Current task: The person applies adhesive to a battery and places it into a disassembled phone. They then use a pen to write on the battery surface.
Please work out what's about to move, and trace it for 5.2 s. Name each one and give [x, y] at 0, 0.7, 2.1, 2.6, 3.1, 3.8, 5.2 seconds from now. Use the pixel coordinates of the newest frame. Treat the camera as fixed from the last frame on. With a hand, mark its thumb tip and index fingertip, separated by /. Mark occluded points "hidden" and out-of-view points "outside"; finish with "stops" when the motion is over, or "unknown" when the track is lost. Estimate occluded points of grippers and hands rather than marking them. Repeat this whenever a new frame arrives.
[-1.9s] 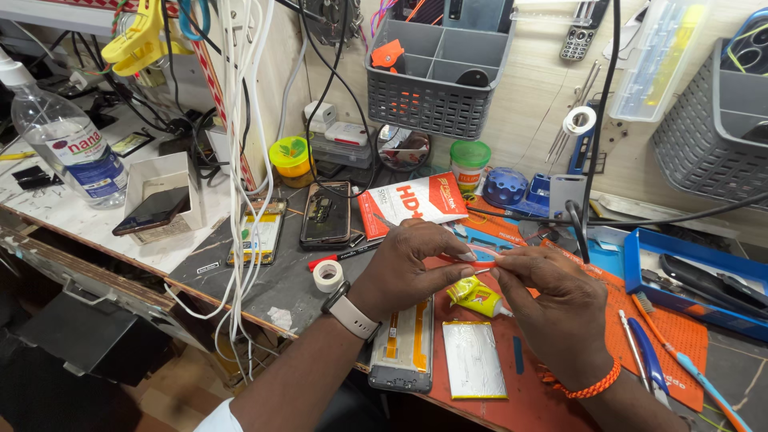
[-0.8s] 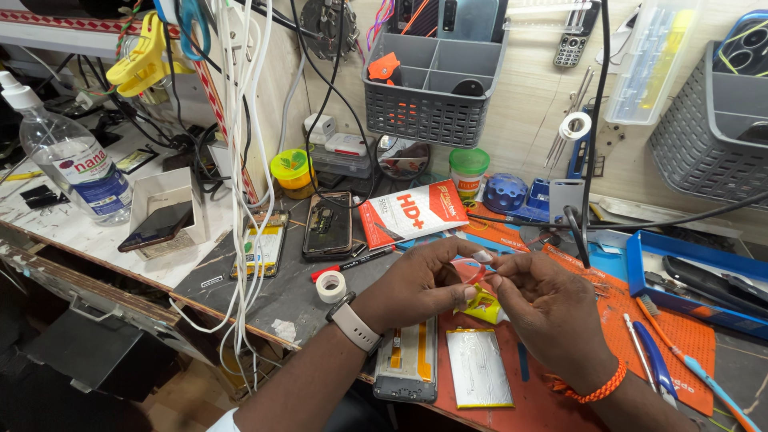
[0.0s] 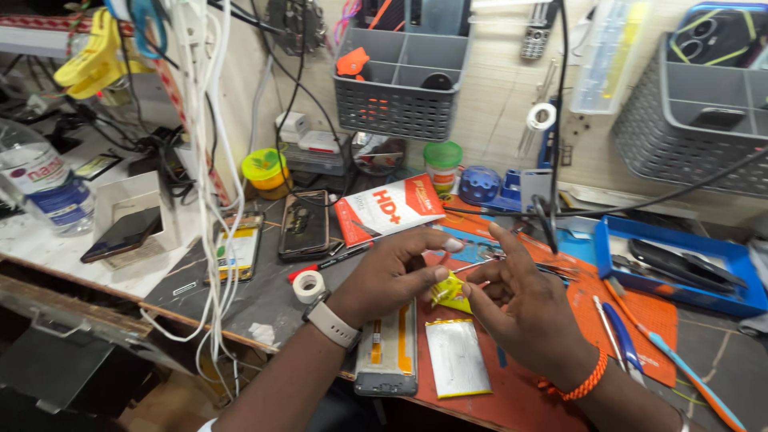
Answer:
red adhesive tape roll: [439, 260] [438, 242] [430, 259] [428, 261] [433, 261] [430, 255] [449, 271]
blue-handled cutting pliers: [625, 343] [625, 343] [560, 337] [564, 328] [520, 293] [460, 283] [481, 296]
left hand: [442, 276]/[457, 251] [434, 254]/[446, 221] [422, 244]/[405, 184] [420, 247]/[394, 187] [432, 250]/[404, 185] [438, 263]/[414, 190] [450, 285]/[450, 217]
right hand: [471, 293]/[488, 224] [661, 346]/[623, 311] [565, 363]/[587, 310] [573, 362]/[592, 313] [509, 309]/[528, 293] [464, 303]/[487, 263] [495, 326]/[518, 333]

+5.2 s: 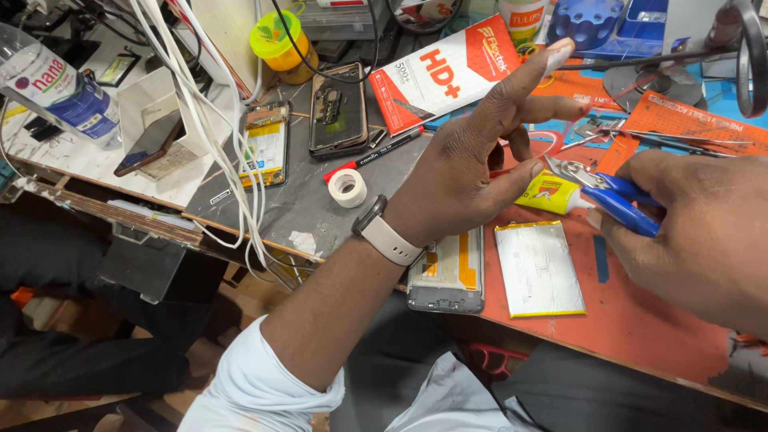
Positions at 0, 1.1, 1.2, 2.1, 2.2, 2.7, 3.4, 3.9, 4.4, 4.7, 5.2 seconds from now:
red adhesive tape roll: [535, 146] [516, 142] [517, 142] [470, 135] [470, 135] [470, 135] [470, 135] [470, 135] [482, 124] [538, 139] [553, 138]
blue-handled cutting pliers: [612, 196] [656, 188] [653, 191] [640, 289] [643, 291] [642, 342] [636, 357] [634, 350] [617, 203] [642, 167] [666, 157]
left hand: [536, 168]/[543, 51] [524, 151]/[544, 34] [526, 157]/[551, 40] [501, 249]/[524, 222] [499, 255]/[535, 226] [500, 256]/[536, 230] [504, 280]/[537, 235] [489, 262]/[536, 247] [462, 150]/[476, 126] [504, 176]/[512, 130] [528, 178]/[535, 143]
right hand: [601, 219]/[639, 227] [633, 222]/[670, 210] [632, 230]/[664, 214] [637, 326]/[671, 313] [639, 328]/[673, 313] [632, 390]/[646, 351] [666, 411]/[572, 318] [665, 404]/[571, 320] [590, 249]/[596, 190] [573, 191]/[603, 132] [585, 190]/[625, 136]

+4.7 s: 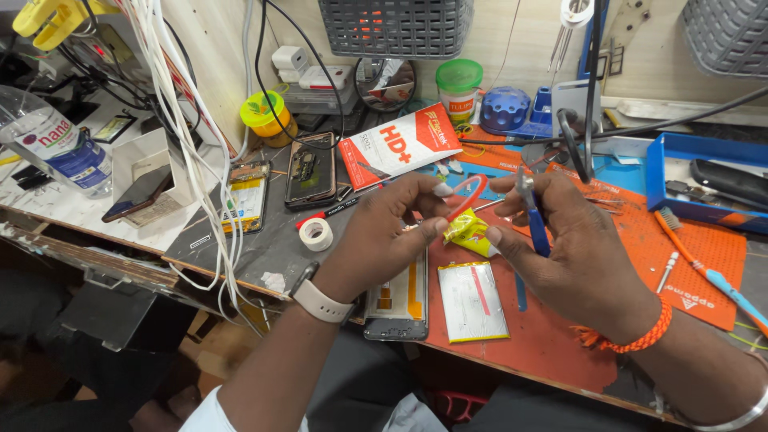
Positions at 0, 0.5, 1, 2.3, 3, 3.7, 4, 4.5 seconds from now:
red adhesive tape roll: [466, 198] [474, 197] [468, 210] [443, 199] [445, 196] [448, 207] [446, 203] hidden
blue-handled cutting pliers: [534, 218] [546, 211] [543, 206] [509, 226] [507, 228] [508, 227] [513, 226] [508, 221]
left hand: [443, 225]/[446, 191] [458, 226]/[462, 201] [464, 240]/[480, 190] [442, 207]/[447, 187] [445, 205]/[452, 176] [448, 206]/[455, 177] [448, 218]/[456, 178] [448, 205]/[464, 184]
right hand: [490, 236]/[507, 194] [498, 235]/[519, 196] [496, 235]/[508, 204] [502, 251]/[515, 202] [497, 254]/[513, 202] [499, 254]/[516, 204] [510, 251]/[519, 202] [505, 251]/[509, 197]

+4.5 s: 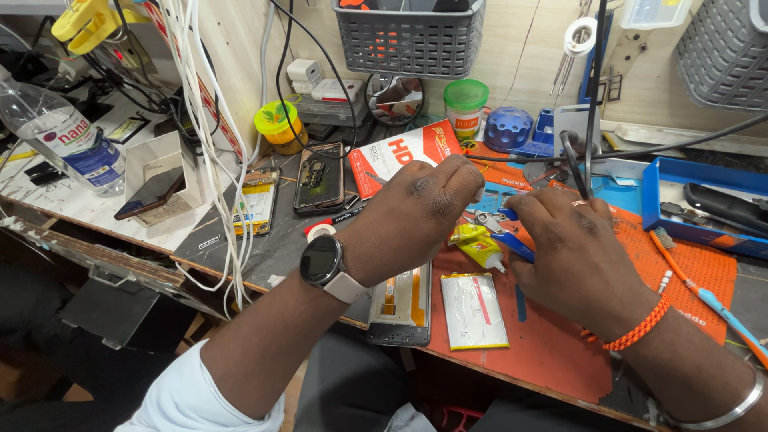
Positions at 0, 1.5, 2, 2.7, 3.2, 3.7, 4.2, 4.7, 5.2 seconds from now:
red adhesive tape roll: hidden hidden [474, 210] [440, 209] stops
blue-handled cutting pliers: [510, 233] [499, 241] [527, 245] [506, 313] [496, 310] [504, 319] [503, 323] [500, 379] [513, 335]
red adhesive tape strip: hidden hidden hidden [460, 300] [458, 300] [459, 307] [461, 309] [456, 318] [456, 304]
left hand: [454, 215]/[471, 195] [454, 225]/[474, 200] [449, 221]/[491, 131] [417, 279]/[433, 254] [422, 306]/[450, 281] [438, 302]/[449, 286] [457, 294]/[444, 289] [457, 300]/[442, 288] [456, 330]/[447, 288]
right hand: [507, 262]/[512, 210] [505, 264]/[509, 236] [503, 262]/[504, 228] [526, 350]/[518, 321] [517, 343]/[515, 333] [536, 352]/[527, 334] [523, 363]/[527, 343] [547, 429]/[526, 394] [544, 373]/[537, 352]

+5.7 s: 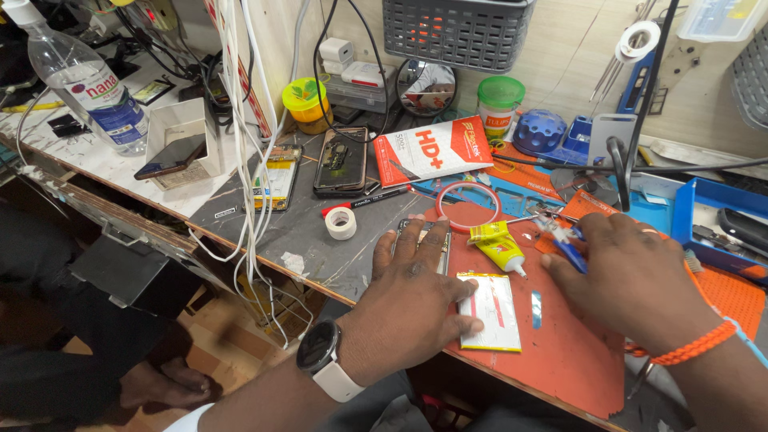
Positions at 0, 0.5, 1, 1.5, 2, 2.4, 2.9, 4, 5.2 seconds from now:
blue-handled cutting pliers: [565, 245] [586, 264] stops
silver phone battery with yellow edges: [488, 312] [488, 314] [486, 317] [478, 299] [489, 229] [482, 226] [479, 228] [480, 229] [486, 205]
red adhesive tape strip: [497, 305] [497, 305] [498, 308] [490, 293] [501, 221] [494, 216] [491, 219] [492, 219] [497, 197]
red adhesive tape strip: [473, 306] [474, 305] [472, 313] [465, 299] [480, 217] [471, 221] [468, 234] [468, 217] [470, 195]
left hand: [472, 333]/[464, 296] [468, 322]/[453, 256] [478, 317]/[453, 260] [477, 312]/[450, 234] [485, 226]/[478, 158] [473, 225]/[464, 150] [470, 225]/[462, 154] [470, 228]/[459, 157] [470, 224]/[455, 139]
right hand: [548, 262]/[590, 238] [514, 372]/[535, 338] [512, 373]/[559, 333] [505, 337]/[550, 309] [508, 252]/[509, 237] [494, 249]/[500, 233] [495, 249]/[498, 232] [501, 246]/[499, 227] [500, 241]/[503, 215]

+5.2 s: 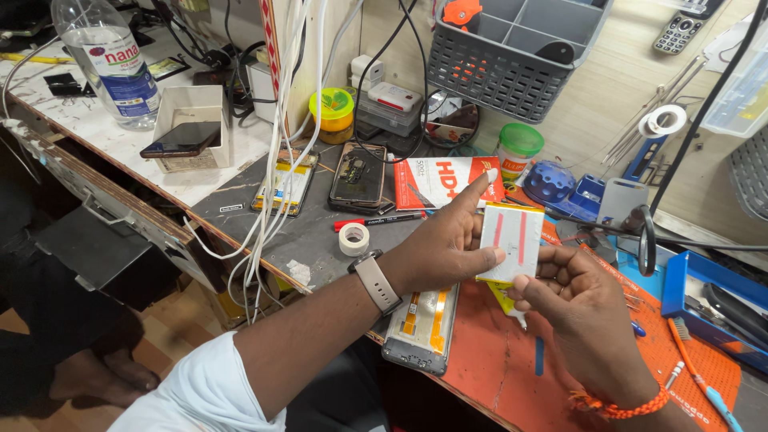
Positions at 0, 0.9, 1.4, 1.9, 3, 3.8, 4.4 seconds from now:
silver phone battery with yellow edges: [510, 244] [521, 253] [524, 256] [524, 256] [524, 254] [513, 241] [520, 249]
red adhesive tape strip: [522, 238] [533, 248] [536, 251] [535, 252] [536, 250] [525, 237] [527, 249]
red adhesive tape strip: [498, 232] [507, 243] [510, 246] [510, 247] [509, 244] [504, 230] [515, 241]
left hand: [498, 259]/[491, 176] [505, 267]/[502, 179] [509, 271]/[511, 179] [509, 270]/[511, 179] [508, 271]/[509, 178] [498, 256]/[484, 169] [504, 270]/[487, 175]
right hand: [520, 280]/[523, 256] [533, 278]/[525, 267] [533, 280]/[527, 265] [533, 279]/[527, 266] [534, 279]/[528, 267] [543, 277]/[564, 251] [521, 281]/[538, 234]

